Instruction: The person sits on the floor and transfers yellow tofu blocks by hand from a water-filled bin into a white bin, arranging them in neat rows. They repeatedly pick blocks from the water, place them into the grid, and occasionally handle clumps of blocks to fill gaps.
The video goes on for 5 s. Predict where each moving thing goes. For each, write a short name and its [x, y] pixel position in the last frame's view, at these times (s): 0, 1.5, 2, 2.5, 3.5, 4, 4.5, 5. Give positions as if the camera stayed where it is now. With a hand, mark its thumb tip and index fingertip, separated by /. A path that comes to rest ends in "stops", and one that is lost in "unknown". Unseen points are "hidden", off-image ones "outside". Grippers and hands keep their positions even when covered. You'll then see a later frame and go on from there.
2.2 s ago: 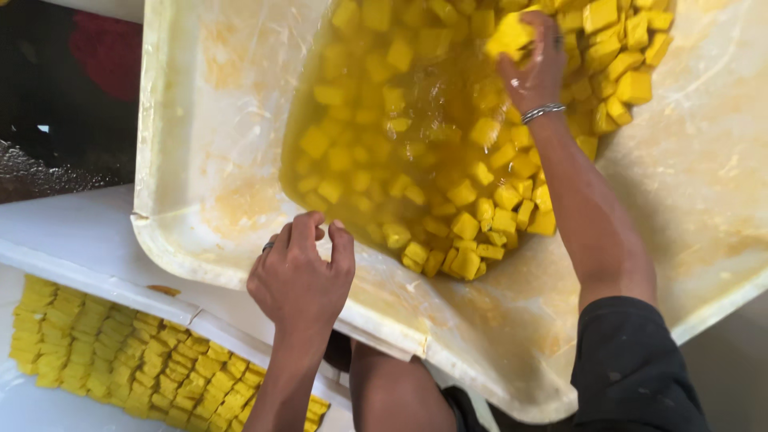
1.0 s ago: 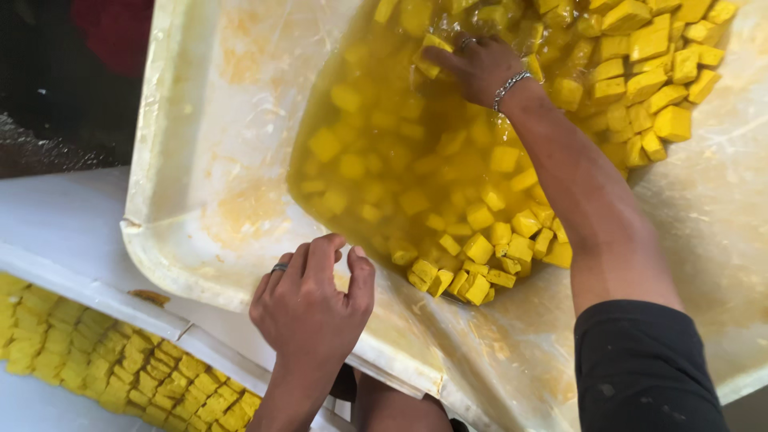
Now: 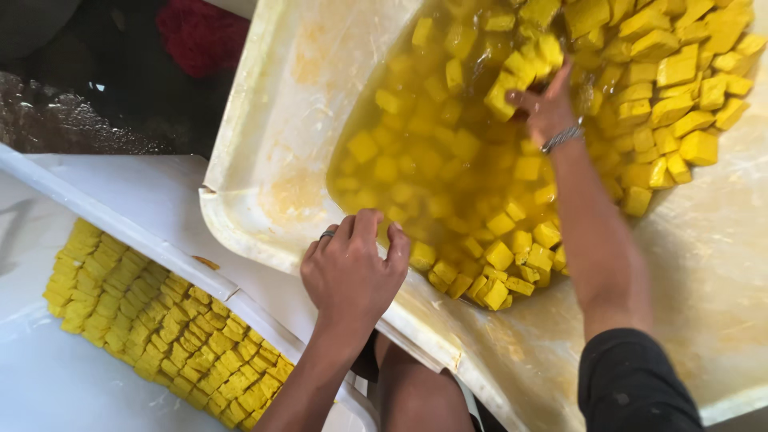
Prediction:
bunch of yellow tofu blocks: [523, 74] [232, 349] [250, 359] [267, 369] [274, 395] [299, 306] [364, 310] [370, 309]
left hand: [386, 225]/[377, 225] [218, 375]/[233, 341] [308, 301]/[329, 275] [257, 330]/[273, 309] unknown
right hand: [503, 90]/[569, 51] [258, 386]/[215, 340] outside/[266, 368] [257, 409]/[268, 322] outside/[258, 333] [328, 310]/[283, 304] [376, 298]/[351, 297] [376, 300]/[371, 290]

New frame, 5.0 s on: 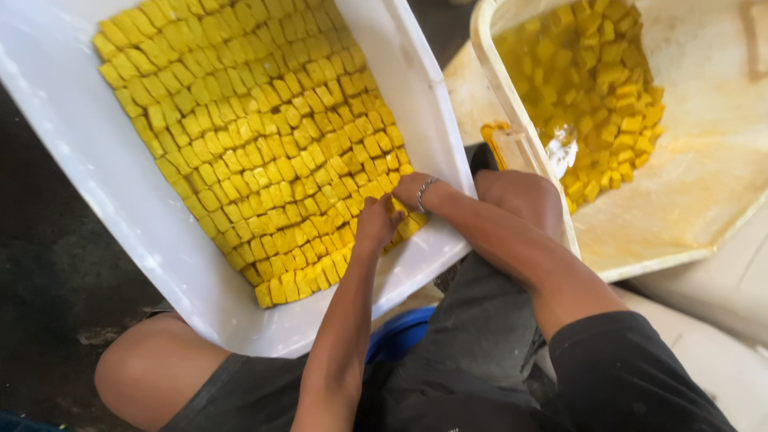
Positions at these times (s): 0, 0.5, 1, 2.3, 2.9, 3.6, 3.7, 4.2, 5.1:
bunch of yellow tofu blocks: hidden hidden hidden [567, 143] [541, 147] [525, 96] [527, 95] [513, 111] [493, 121]
left hand: [405, 210]/[392, 191] [380, 205]/[363, 186] [482, 55]/[481, 44] [489, 60]/[491, 61] [488, 62]/[490, 63] [493, 63]/[495, 65] [496, 62]/[497, 62] [496, 61]/[497, 62] [507, 61]/[509, 61]
right hand: [406, 205]/[398, 199] [402, 161]/[392, 141] [557, 191]/[560, 196] [558, 145]/[576, 134] [530, 151]/[550, 135] [513, 114]/[534, 83] [516, 107]/[541, 80] [504, 125]/[527, 99] [494, 136]/[495, 106]

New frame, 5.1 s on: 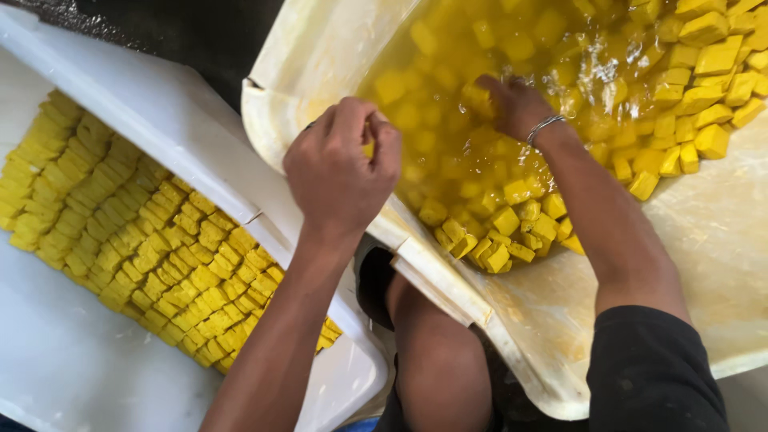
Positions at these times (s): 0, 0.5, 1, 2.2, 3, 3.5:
bunch of yellow tofu blocks: [482, 98] [528, 40] [438, 84] [193, 209] [295, 292] [334, 298]
left hand: [374, 119]/[374, 120] [392, 118]/[382, 113] [400, 124]/[382, 119] [148, 261]/[190, 203] [256, 294]/[269, 284] [313, 302]/[315, 280]
right hand: [488, 117]/[481, 75] [496, 77]/[560, 2] [417, 98]/[442, 47] [213, 260]/[166, 210] [328, 290]/[300, 292] [340, 294]/[315, 282]

